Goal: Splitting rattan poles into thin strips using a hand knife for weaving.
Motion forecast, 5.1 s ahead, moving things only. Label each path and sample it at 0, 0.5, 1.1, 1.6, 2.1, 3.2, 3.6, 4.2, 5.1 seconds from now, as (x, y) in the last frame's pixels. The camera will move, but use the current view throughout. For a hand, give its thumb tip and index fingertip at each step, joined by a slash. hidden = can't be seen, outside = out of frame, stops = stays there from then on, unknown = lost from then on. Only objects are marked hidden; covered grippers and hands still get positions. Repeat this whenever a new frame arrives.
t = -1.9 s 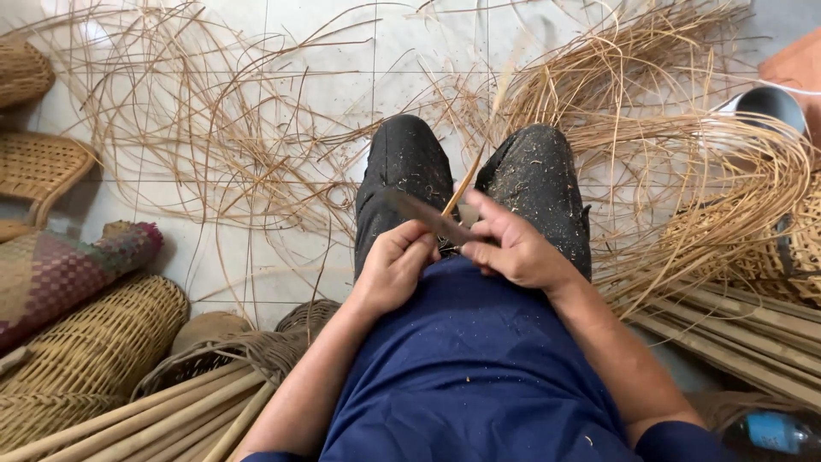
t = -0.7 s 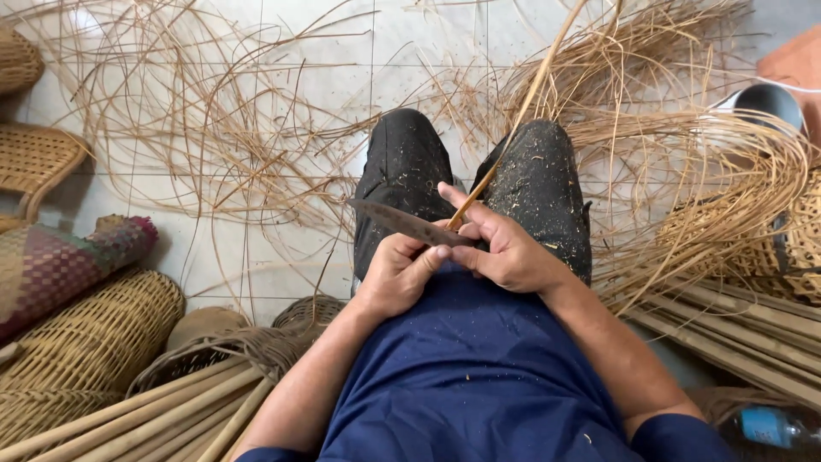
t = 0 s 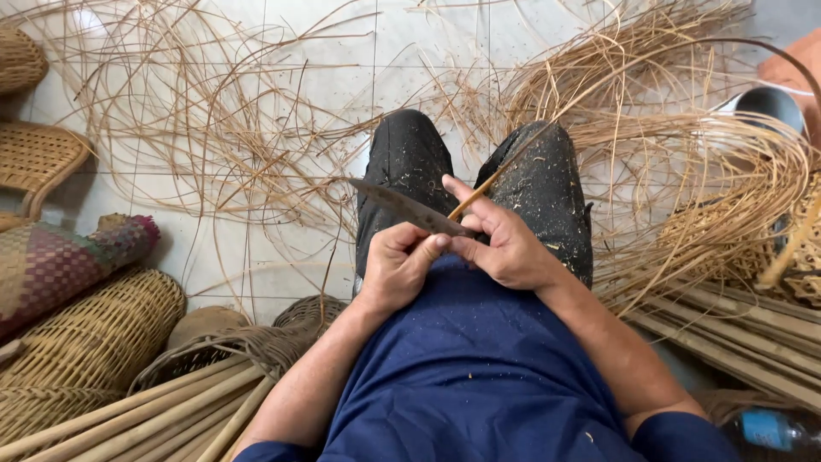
metal hand knife: (426, 216) (433, 233) (432, 222) (433, 236) (430, 220) (503, 189) (460, 206) (495, 202) (446, 227)
long thin rattan strip: (508, 162) (492, 165) (499, 163) (510, 187) (508, 172) (499, 185) (508, 167) (502, 179) (503, 183)
left hand: (445, 238)/(446, 242) (436, 236)/(446, 234) (445, 235)/(455, 241) (452, 259)/(468, 256) (447, 244)/(457, 245) (433, 253)/(449, 251) (439, 239)/(451, 238) (435, 249)/(440, 259) (445, 243)/(449, 253)
right hand: (449, 245)/(443, 178) (459, 253)/(437, 204) (459, 250)/(445, 195) (457, 255)/(438, 197) (460, 245)/(449, 190) (504, 208)/(484, 172) (485, 228)/(466, 201) (494, 219)/(470, 191) (473, 238)/(451, 197)

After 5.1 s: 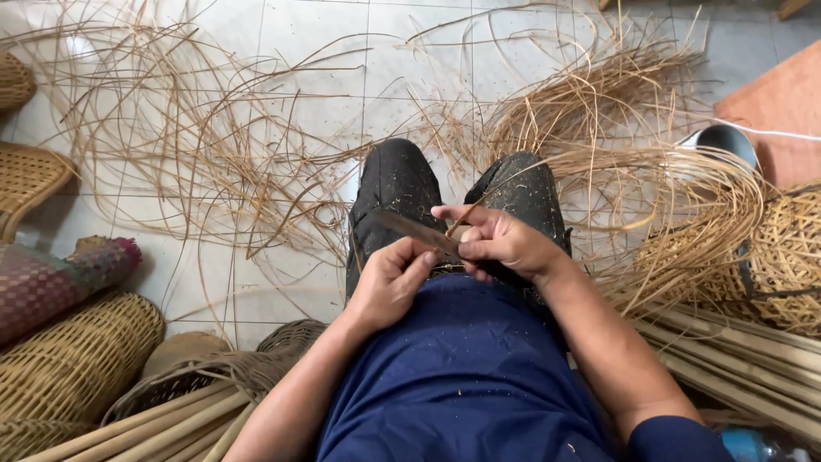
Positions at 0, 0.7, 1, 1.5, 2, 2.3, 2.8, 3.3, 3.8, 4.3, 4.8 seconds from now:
metal hand knife: (434, 239) (421, 240) (418, 238) (408, 228) (436, 235) (436, 244) (413, 221) (488, 195) (519, 152) (427, 248) (431, 242)
long thin rattan strip: (488, 195) (486, 193) (479, 182) (470, 182) (479, 205) (484, 193) (476, 188) (478, 198) (490, 191) (479, 193) (474, 191)
left hand: (433, 254)/(436, 265) (428, 252)/(438, 266) (444, 248)/(455, 257) (430, 248)/(433, 250) (448, 264)/(451, 274) (441, 258)/(446, 272) (428, 243)/(427, 256) (430, 252)/(445, 241) (435, 262)/(447, 261) (425, 253)/(433, 269) (428, 251)/(442, 265)
right hand: (460, 250)/(438, 209) (445, 259)/(424, 216) (446, 260)/(431, 209) (433, 254)/(430, 197) (459, 261)/(448, 242) (454, 266)/(454, 230) (439, 247)/(441, 227) (488, 208)/(478, 184) (525, 185)/(513, 157) (455, 267)/(432, 224) (456, 263)/(436, 218)

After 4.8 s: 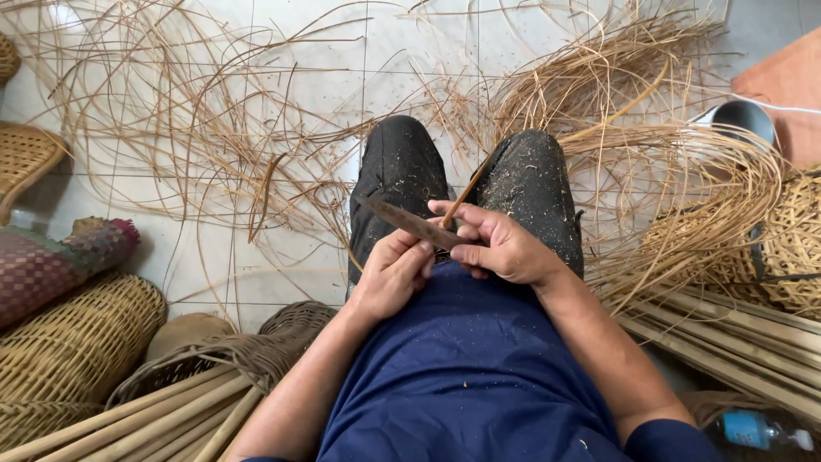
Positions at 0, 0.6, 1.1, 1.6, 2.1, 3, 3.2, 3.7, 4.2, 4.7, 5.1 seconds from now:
metal hand knife: (430, 232) (425, 230) (421, 235) (452, 205) (453, 210) (450, 222) (449, 227) (484, 187) (487, 212) (542, 196) (500, 181)
long thin rattan strip: (475, 180) (477, 178) (475, 184) (482, 185) (487, 189) (481, 194) (482, 195) (485, 200) (493, 202) stops
left hand: (427, 241)/(441, 256) (443, 240)/(449, 246) (452, 241)/(461, 241) (434, 243)/(441, 239) (426, 250)/(438, 255) (437, 245)/(450, 249) (439, 246)/(452, 250) (431, 249)/(433, 257) (438, 251)/(441, 264) (442, 259)/(444, 271) (438, 248)/(445, 241)
right hand: (455, 254)/(435, 208) (450, 254)/(436, 199) (447, 256)/(431, 200) (467, 230)/(450, 194) (474, 234)/(456, 208) (471, 243)/(452, 204) (471, 251)/(452, 218) (499, 219)/(489, 192) (494, 228)/(479, 196) (536, 194)/(522, 159) (511, 216)/(492, 188)

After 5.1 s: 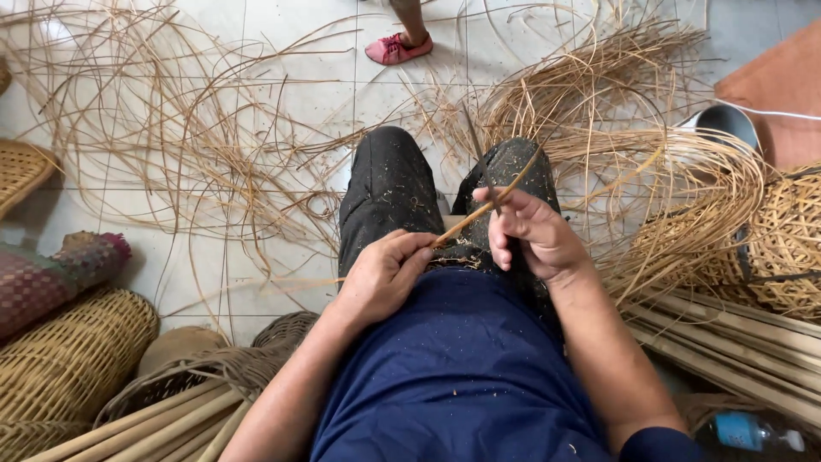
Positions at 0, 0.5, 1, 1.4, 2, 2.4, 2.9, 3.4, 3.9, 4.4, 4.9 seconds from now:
metal hand knife: (490, 186) (501, 170) (532, 195) (438, 233) (427, 245) (430, 231) (418, 231) (413, 232) (412, 233) (413, 239) (424, 230)
long thin rattan strip: (485, 209) (483, 201) (459, 204) (462, 200) (468, 198) (464, 197) (450, 197) stops
left hand: (429, 252)/(436, 245) (431, 256)/(438, 258) (423, 262)/(436, 260) (431, 260)/(441, 259) (423, 255)/(428, 268) (430, 253)/(438, 259) (433, 247)/(435, 258) (430, 249)/(432, 257) (431, 250)/(437, 250) (429, 258)/(438, 259) (430, 249)/(433, 250)
right hand: (501, 221)/(483, 192) (510, 208)/(498, 168) (526, 203)/(506, 169) (463, 259)/(440, 224) (454, 268)/(431, 227) (452, 255)/(439, 218) (443, 255)/(430, 212) (437, 255)/(426, 211) (443, 257)/(436, 203) (438, 260)/(422, 209) (444, 256)/(430, 207)

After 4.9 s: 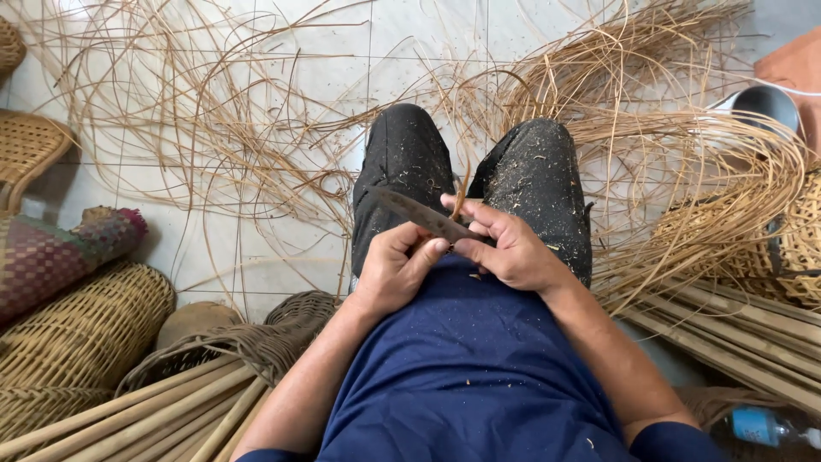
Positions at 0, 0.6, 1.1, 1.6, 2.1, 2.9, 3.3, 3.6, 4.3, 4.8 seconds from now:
metal hand knife: (436, 222) (435, 242) (488, 205) (442, 249) (450, 219) (467, 225) (443, 219) (445, 221) (436, 212) (435, 244)
long thin rattan strip: (463, 187) (477, 184) (481, 196) (471, 200) (471, 187) (459, 186) (483, 182) (475, 185) (484, 175) (468, 190)
left hand: (443, 241)/(445, 242) (443, 243)/(459, 260) (436, 251)/(452, 254) (443, 250)/(452, 263) (439, 240)/(453, 249) (431, 235)/(446, 244) (445, 239)/(448, 257) (454, 262)/(462, 255) (443, 233)/(436, 235) (434, 245)/(443, 250)
right hand: (457, 248)/(443, 198) (465, 265)/(443, 207) (497, 233)/(471, 182) (467, 269)/(438, 228) (481, 249)/(458, 204) (496, 252)/(473, 214) (470, 251)/(448, 204) (470, 248)/(455, 203) (453, 231)/(442, 204) (460, 266)/(439, 232)

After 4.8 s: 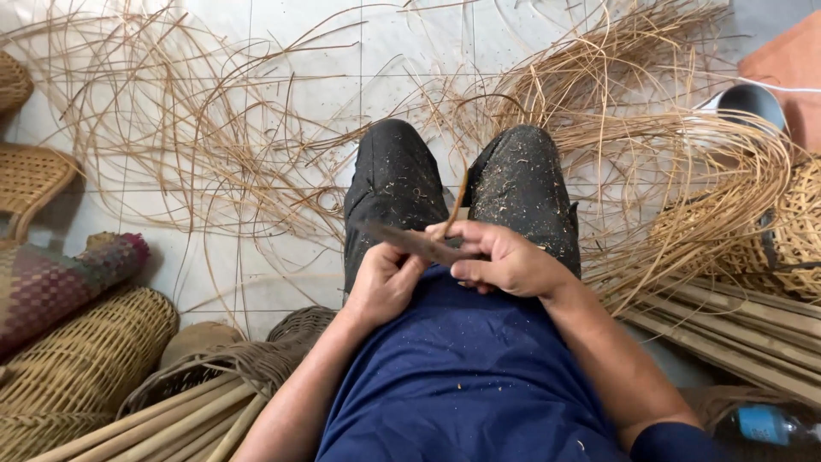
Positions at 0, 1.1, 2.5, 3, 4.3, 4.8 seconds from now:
metal hand knife: (430, 249) (457, 206) (497, 172) (529, 167) (438, 220) (424, 228)
long thin rattan strip: (460, 195) (476, 193) (502, 191) (497, 190) (500, 179) (489, 173)
left hand: (429, 250)/(438, 254) (434, 246)/(447, 245) (429, 251)/(433, 238) (428, 254)/(431, 264) (436, 244)/(444, 247) (447, 243)/(451, 246)
right hand: (455, 271)/(434, 237) (482, 233)/(463, 198) (510, 210)/(496, 179) (531, 195)/(517, 152) (461, 246)/(446, 205) (449, 251)/(433, 210)

